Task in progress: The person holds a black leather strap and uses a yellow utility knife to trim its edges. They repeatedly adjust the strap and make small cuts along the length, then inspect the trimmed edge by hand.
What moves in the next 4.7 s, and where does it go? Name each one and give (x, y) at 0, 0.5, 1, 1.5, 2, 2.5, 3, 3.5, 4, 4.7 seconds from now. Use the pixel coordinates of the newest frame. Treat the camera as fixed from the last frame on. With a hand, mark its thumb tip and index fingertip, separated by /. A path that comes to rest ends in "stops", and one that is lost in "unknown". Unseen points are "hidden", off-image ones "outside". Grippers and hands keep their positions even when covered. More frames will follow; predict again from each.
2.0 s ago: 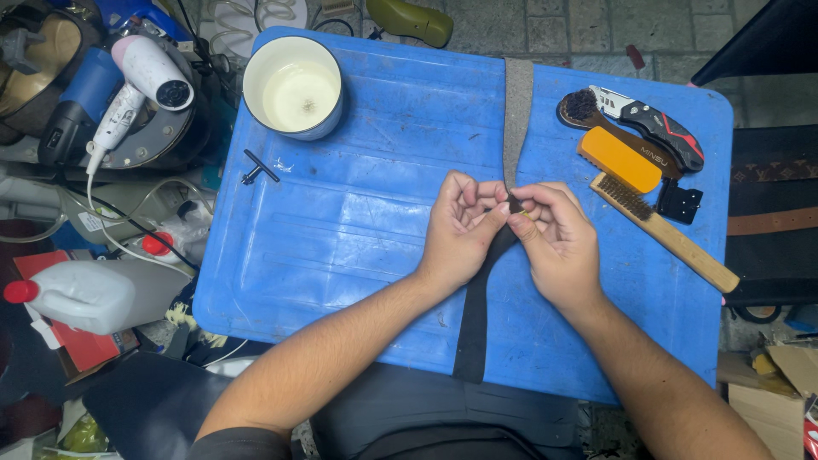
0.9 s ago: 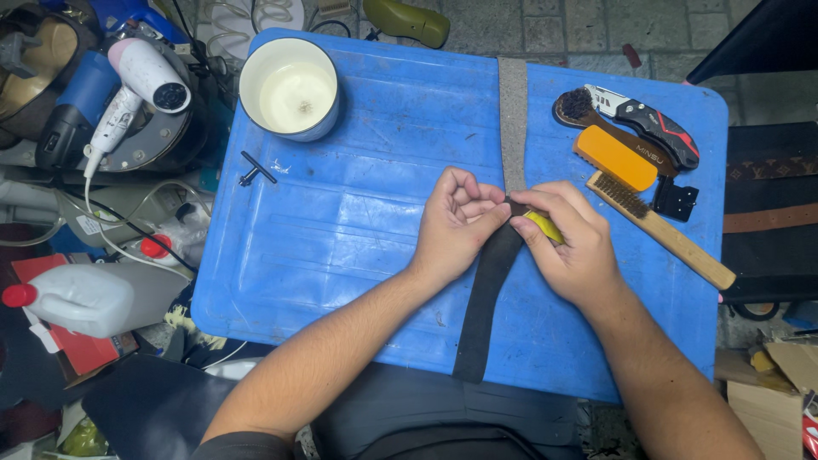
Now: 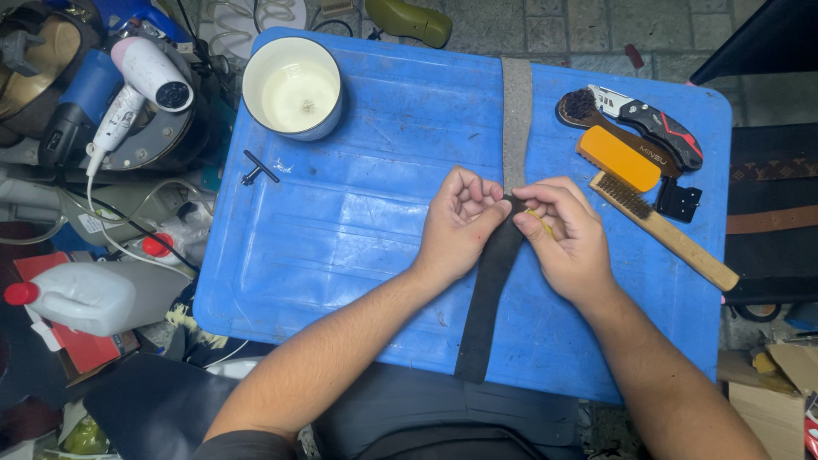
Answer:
yellow utility knife: (543, 222) (554, 216) (566, 209) stops
left hand: (504, 204)/(480, 194) (504, 200)/(500, 172) (500, 216)/(502, 198) (503, 221)/(495, 203) (494, 214)/(493, 204) (496, 214)/(494, 202) (498, 213)/(489, 205) (494, 209)/(496, 208) (478, 208)/(472, 194) (490, 213)/(477, 195)
right hand: (518, 218)/(519, 194) (543, 215)/(534, 196) (515, 221)/(511, 211) (513, 224)/(507, 214) (516, 224)/(508, 212) (508, 226)/(514, 217) (510, 222)/(510, 214) (515, 227)/(508, 215) (514, 218)/(507, 203) (506, 226)/(507, 216)

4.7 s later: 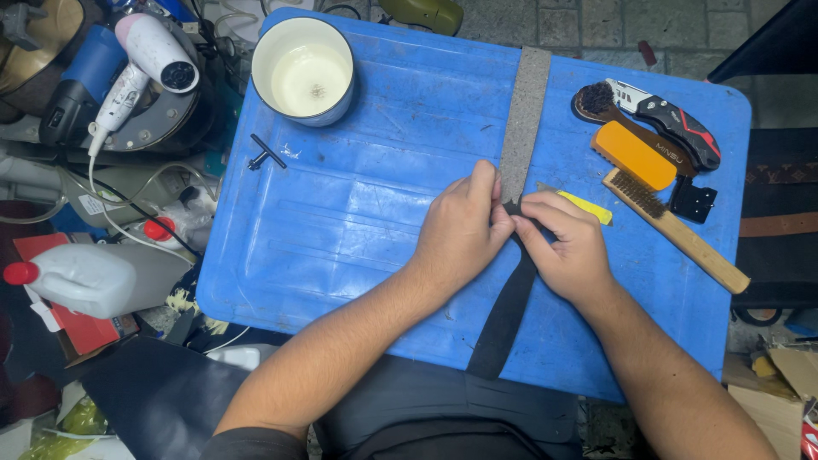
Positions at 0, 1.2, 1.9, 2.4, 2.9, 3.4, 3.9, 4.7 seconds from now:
left hand: (501, 208)/(490, 190) (506, 211)/(504, 197) (506, 215)/(501, 206) (500, 202)/(505, 177) (507, 207)/(501, 190) (502, 208)/(489, 188) (504, 211)/(504, 195) (510, 215)/(506, 203)

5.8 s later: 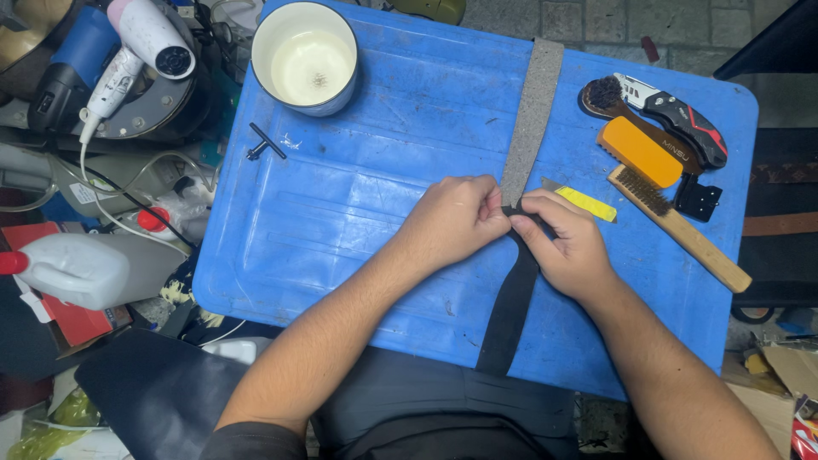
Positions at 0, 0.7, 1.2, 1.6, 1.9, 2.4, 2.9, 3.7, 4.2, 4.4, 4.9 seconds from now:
black and grey leather strap: (514, 211) (536, 200) (512, 195) (509, 194) (523, 208) (525, 214) (526, 214) (528, 214) (526, 217) (525, 218) (526, 210)
yellow utility knife: (582, 202) (578, 202) (575, 201) (570, 205) (568, 226) (562, 223) (554, 220) (563, 220) (553, 223) (549, 223) (556, 222)
left hand: (505, 216)/(488, 211) (514, 215)/(511, 191) (501, 193)/(489, 168) (502, 197)/(489, 172) (515, 207)/(508, 182) (513, 206)/(507, 189) (519, 213)/(506, 192) (517, 211)/(507, 186) (514, 211)/(505, 188) (513, 211)/(503, 190) (514, 206)/(496, 186)
right hand: (515, 223)/(518, 211) (536, 215)/(534, 188) (558, 214)/(565, 182) (560, 214)/(559, 198) (539, 230)/(546, 206) (534, 231)/(539, 199) (534, 228)/(533, 200) (535, 230)/(536, 201) (531, 233)/(531, 203) (532, 232)/(527, 204) (527, 223)/(530, 198)

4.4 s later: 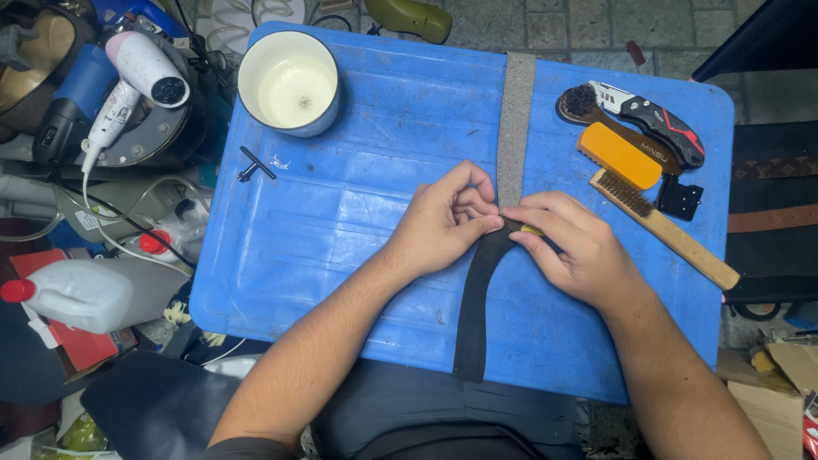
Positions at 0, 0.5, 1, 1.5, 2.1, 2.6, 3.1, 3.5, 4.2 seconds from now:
right hand: (516, 240)/(510, 213) (511, 231)/(512, 207) (516, 226)/(510, 206) stops

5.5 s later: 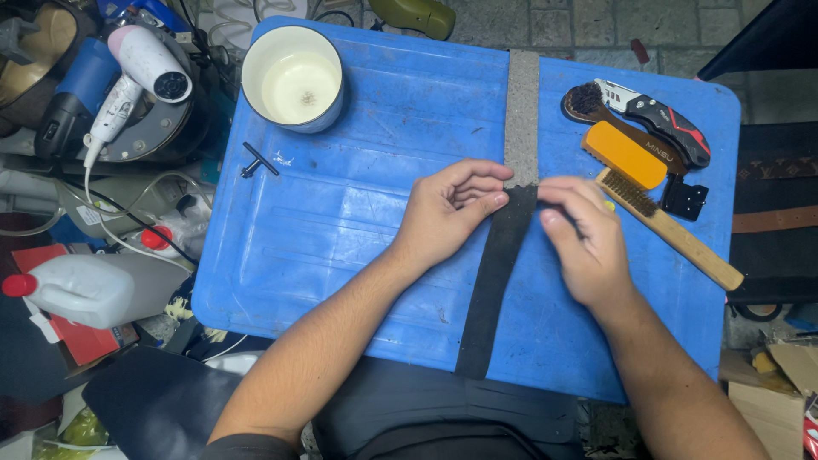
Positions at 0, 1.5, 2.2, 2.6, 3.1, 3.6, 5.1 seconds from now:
black and grey leather strap: (519, 204) (517, 218) (519, 215) (517, 226) (523, 220) (517, 226) (513, 226)
left hand: (503, 199)/(508, 175) (494, 202)/(493, 202) (501, 224)/(492, 204) (501, 235)/(489, 209) (497, 230)/(494, 200) (507, 237)/(501, 214) (508, 211)/(510, 215)
right hand: (545, 216)/(537, 196) (515, 226)/(505, 224) (514, 227)/(507, 221) (509, 243)/(513, 245) (519, 231)/(507, 223) (510, 240)/(510, 234) (516, 238)/(505, 239)

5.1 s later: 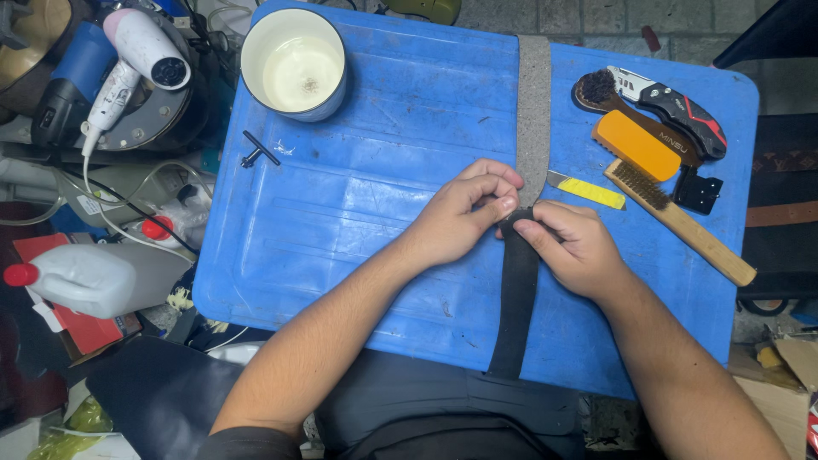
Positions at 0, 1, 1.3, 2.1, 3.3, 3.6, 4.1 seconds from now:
left hand: (513, 201)/(515, 206) (514, 191)/(516, 190) (512, 189)/(518, 191) (506, 193)/(508, 193) (505, 213)/(488, 180) (503, 217)/(479, 182) (501, 213)/(483, 189)
right hand: (520, 229)/(510, 230) (517, 221)/(513, 214) (517, 222)/(509, 212) (515, 224)/(503, 214) (516, 224)/(518, 214) stops

